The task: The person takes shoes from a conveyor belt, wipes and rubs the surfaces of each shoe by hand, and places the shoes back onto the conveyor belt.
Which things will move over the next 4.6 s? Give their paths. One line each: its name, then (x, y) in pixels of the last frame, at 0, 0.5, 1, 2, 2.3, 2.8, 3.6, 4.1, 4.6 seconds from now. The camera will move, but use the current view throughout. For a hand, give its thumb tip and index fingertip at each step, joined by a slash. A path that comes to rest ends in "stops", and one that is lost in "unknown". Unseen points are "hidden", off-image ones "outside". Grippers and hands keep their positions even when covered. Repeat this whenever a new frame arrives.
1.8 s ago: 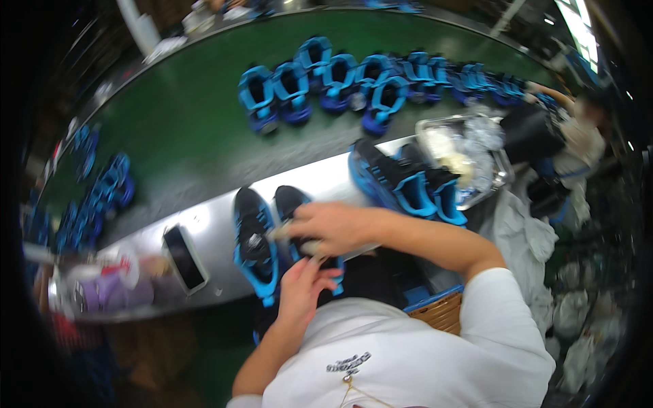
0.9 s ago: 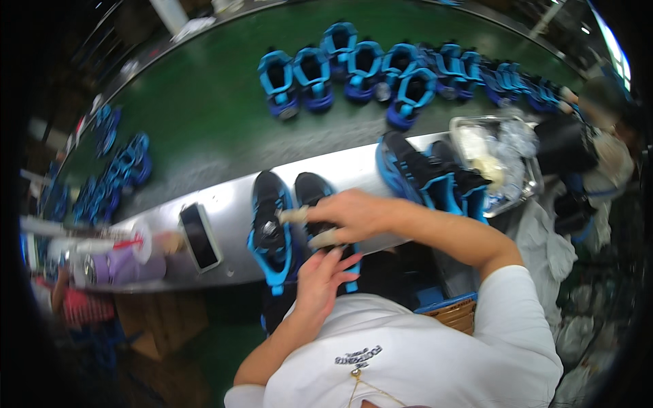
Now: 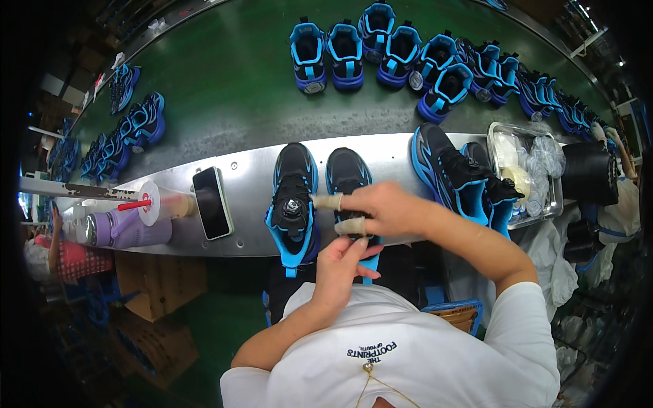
black and blue sneaker: (293, 206) (293, 206) (293, 206) (302, 215) (306, 215) stops
left hand: (363, 237)/(371, 234) (367, 237)/(377, 238) (365, 238)/(375, 236) (303, 218)/(306, 210) (313, 218)/(314, 205) (313, 221)/(316, 194) (310, 231)/(314, 200) (316, 224)/(304, 193) (313, 225)/(295, 205)
right hand: (351, 225)/(319, 204) (359, 228)/(332, 211) (352, 232)/(323, 217) (281, 178)/(278, 143) (286, 171)/(283, 137) (286, 171)/(281, 144) (283, 172)/(275, 152) stops

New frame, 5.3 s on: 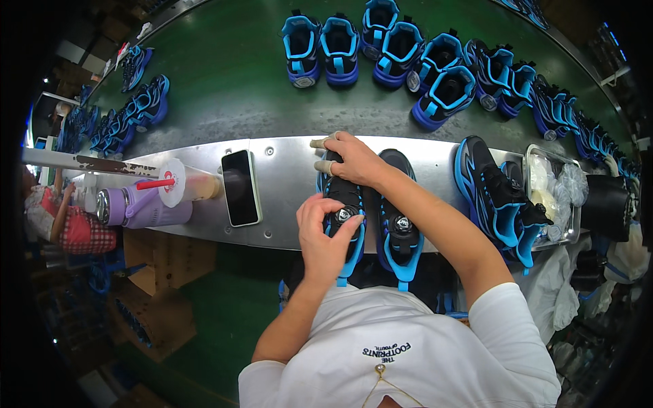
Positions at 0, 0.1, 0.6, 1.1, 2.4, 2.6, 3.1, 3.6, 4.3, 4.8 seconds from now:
black and blue sneaker: (343, 214) (342, 219) (341, 217) (339, 208) (192, 85) stops
black and blue sneaker: (301, 50) (301, 50) (301, 50) (301, 50) (278, 43) (265, 54) (329, 178) (330, 218) (337, 205) (341, 207)
black and blue sneaker: (340, 51) (340, 51) (340, 51) (340, 51) (316, 45) (305, 51) (391, 204) (386, 227) (392, 218) (400, 224)
black and blue sneaker: (379, 24) (379, 24) (379, 24) (379, 24) (364, 10) (392, 27) (447, 19) stops
black and blue sneaker: (398, 54) (398, 54) (398, 54) (385, 45) (442, 66) stops
black and blue sneaker: (438, 60) (438, 60) (438, 60) (433, 43) (477, 57) stops
left hand: (356, 223)/(340, 207) (349, 231)/(348, 216) (356, 227)/(348, 212) (366, 297)/(386, 267) (295, 82)/(302, 57) (296, 82)/(286, 69) (357, 255)/(342, 233) (316, 222)/(315, 194) (314, 222)/(333, 216) (320, 226)/(339, 211)
right hand: (319, 167)/(315, 145) (318, 168)/(313, 146) (321, 166)/(314, 147) (373, 71)/(383, 50) (346, 49)/(364, 33) (402, 63)/(404, 64) (370, 130)/(357, 114) (366, 231)/(350, 213) (377, 237)/(363, 208) (374, 234)/(367, 213)

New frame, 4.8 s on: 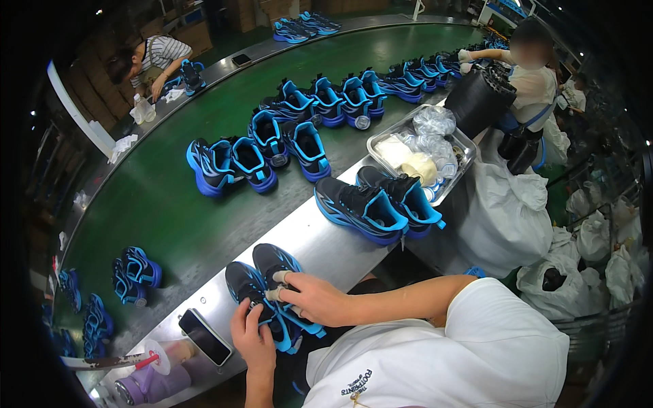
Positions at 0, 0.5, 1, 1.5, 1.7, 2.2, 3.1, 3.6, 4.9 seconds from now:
black and blue sneaker: (289, 289) (285, 288) (287, 286) (286, 290) (281, 282) (286, 280) (288, 290) (291, 285) (276, 295)
left hand: (260, 326)/(261, 308) (265, 325)/(268, 311) (270, 321)/(268, 306) (270, 307)/(260, 301) (267, 304)/(260, 298) (263, 308)/(263, 301) (296, 312)/(309, 307) (295, 307)/(305, 300) (307, 311)/(317, 305)
right hand: (295, 305)/(276, 296) (301, 306)/(278, 300) (295, 303)/(282, 295) (296, 298)/(281, 295) (291, 293)/(287, 286) (287, 302)/(285, 289) (289, 303)/(280, 295) stops

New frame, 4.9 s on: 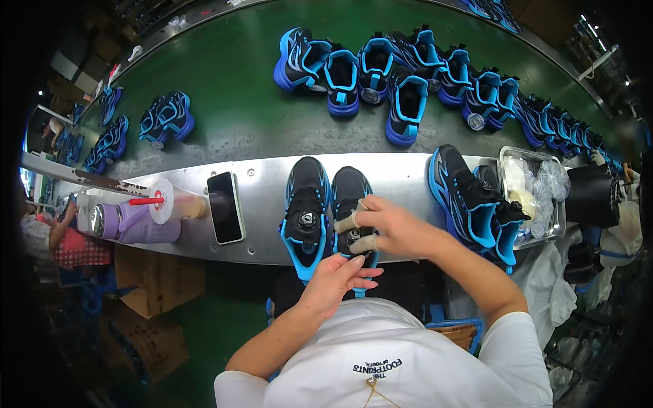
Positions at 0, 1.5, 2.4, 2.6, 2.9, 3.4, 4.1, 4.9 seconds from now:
black and blue sneaker: (353, 226) (357, 221) (349, 228) (348, 231) (348, 235) (348, 231) (350, 226) (420, 198)
left hand: (360, 257)/(370, 257) (359, 258)/(372, 261) (359, 239)/(338, 231) (358, 246)/(342, 232) (347, 252)/(352, 230) (352, 247)/(356, 229) (332, 262)/(354, 233) (302, 231)/(318, 223)
right hand: (357, 247)/(345, 228) (369, 229)/(366, 212) (345, 248)/(343, 203) (347, 251)/(347, 204) (461, 179)/(464, 144) (382, 229)/(372, 214) (358, 255)/(348, 211) (378, 230)/(366, 204)

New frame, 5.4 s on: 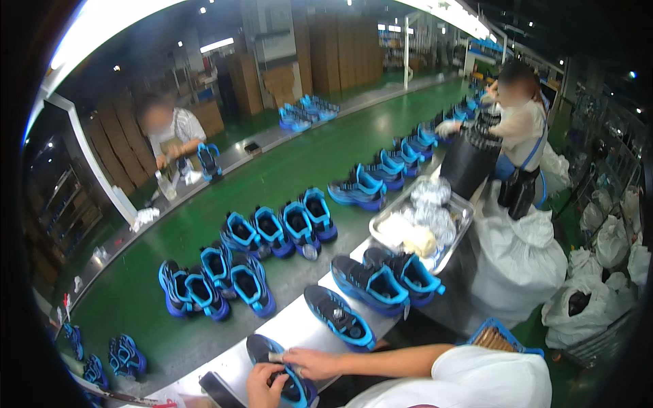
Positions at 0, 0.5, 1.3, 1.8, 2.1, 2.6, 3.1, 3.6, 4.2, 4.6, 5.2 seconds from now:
black and blue sneaker: (281, 372) (285, 368) (279, 369) (279, 369) (281, 366) (285, 367) (288, 366) (292, 365) (297, 364) stops
black and blue sneaker: (340, 317) (340, 317) (340, 317) (340, 317) (340, 317) (340, 317) (340, 317) (340, 317) (340, 317) (340, 317) (352, 310)
left hand: (286, 376)/(282, 369) (288, 375)/(282, 365) (276, 375)/(274, 368) (290, 385)/(303, 382) (296, 385)/(309, 382) (297, 385)/(311, 381) (301, 385)/(313, 381) (285, 382)/(294, 385) (310, 366)/(298, 369) (308, 386)/(314, 386) (361, 383)/(343, 357)
right hand: (301, 370)/(274, 357) (299, 360)/(278, 352) (297, 351)/(280, 346) (292, 375)/(271, 377) (283, 379)/(259, 378) (299, 376)/(270, 374) (299, 379)/(270, 377) (302, 360)/(280, 336) (314, 376)/(287, 354) (309, 372)/(294, 365) (361, 310)/(356, 289)

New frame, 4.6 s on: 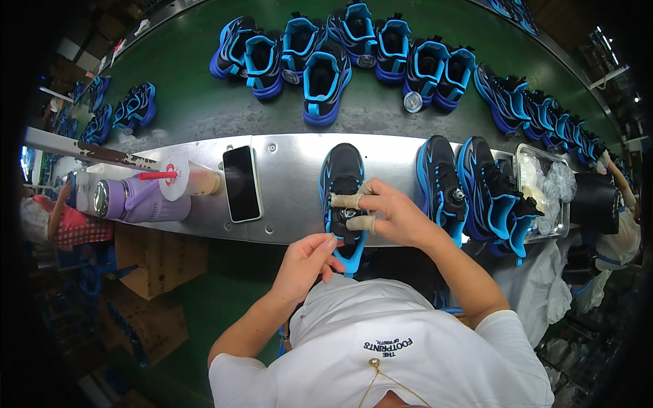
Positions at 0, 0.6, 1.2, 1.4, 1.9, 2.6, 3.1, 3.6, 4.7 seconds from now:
black and blue sneaker: (344, 206) (347, 206) (239, 175) (157, 84) (151, 91) (160, 103) (160, 103) (160, 103) hidden
black and blue sneaker: (442, 192) (441, 197) (293, 169) (197, 51) (171, 65) (183, 85) (183, 85) (183, 85) hidden
black and blue sneaker: (233, 48) (233, 48) (233, 48) (233, 48) (233, 48) (200, 40) (214, 49) (216, 60) (378, 207)
black and blue sneaker: (263, 64) (263, 64) (263, 64) (263, 64) (263, 64) (263, 64) (244, 40) (261, 50) (446, 229)
black and blue sneaker: (300, 48) (300, 48) (300, 48) (300, 48) (300, 48) (300, 48) (272, 42) (377, 41) (365, 44)
black and blue sneaker: (324, 84) (324, 84) (324, 84) (324, 84) (324, 84) (287, 62) (307, 42) (413, 49) (421, 52)
black and blue sneaker: (353, 34) (353, 34) (353, 34) (346, 26) (423, 48) (423, 38) stops
black and blue sneaker: (392, 48) (392, 48) (392, 48) (387, 40) (455, 68) (452, 62) stops
black and blue sneaker: (423, 72) (423, 72) (423, 72) (423, 72) (483, 80) (479, 88) stops
black and blue sneaker: (455, 79) (455, 79) (455, 79) (455, 79) (506, 83) (507, 91) stops
left hand: (335, 241)/(339, 244) (384, 279)/(399, 241) (253, 199)/(245, 193) (193, 94)/(185, 88) (176, 78)/(168, 73) (193, 62)/(188, 58) (218, 62)/(213, 73) (228, 82)/(218, 82) (318, 207)/(336, 183)
right hand: (354, 229)/(344, 207) (454, 210)/(466, 184) (365, 59)/(376, 35) (353, 59)/(364, 47) (439, 67)/(446, 57) (277, 114)/(275, 80) (283, 70)/(270, 62) (390, 71)/(389, 55) (377, 216)/(370, 207)

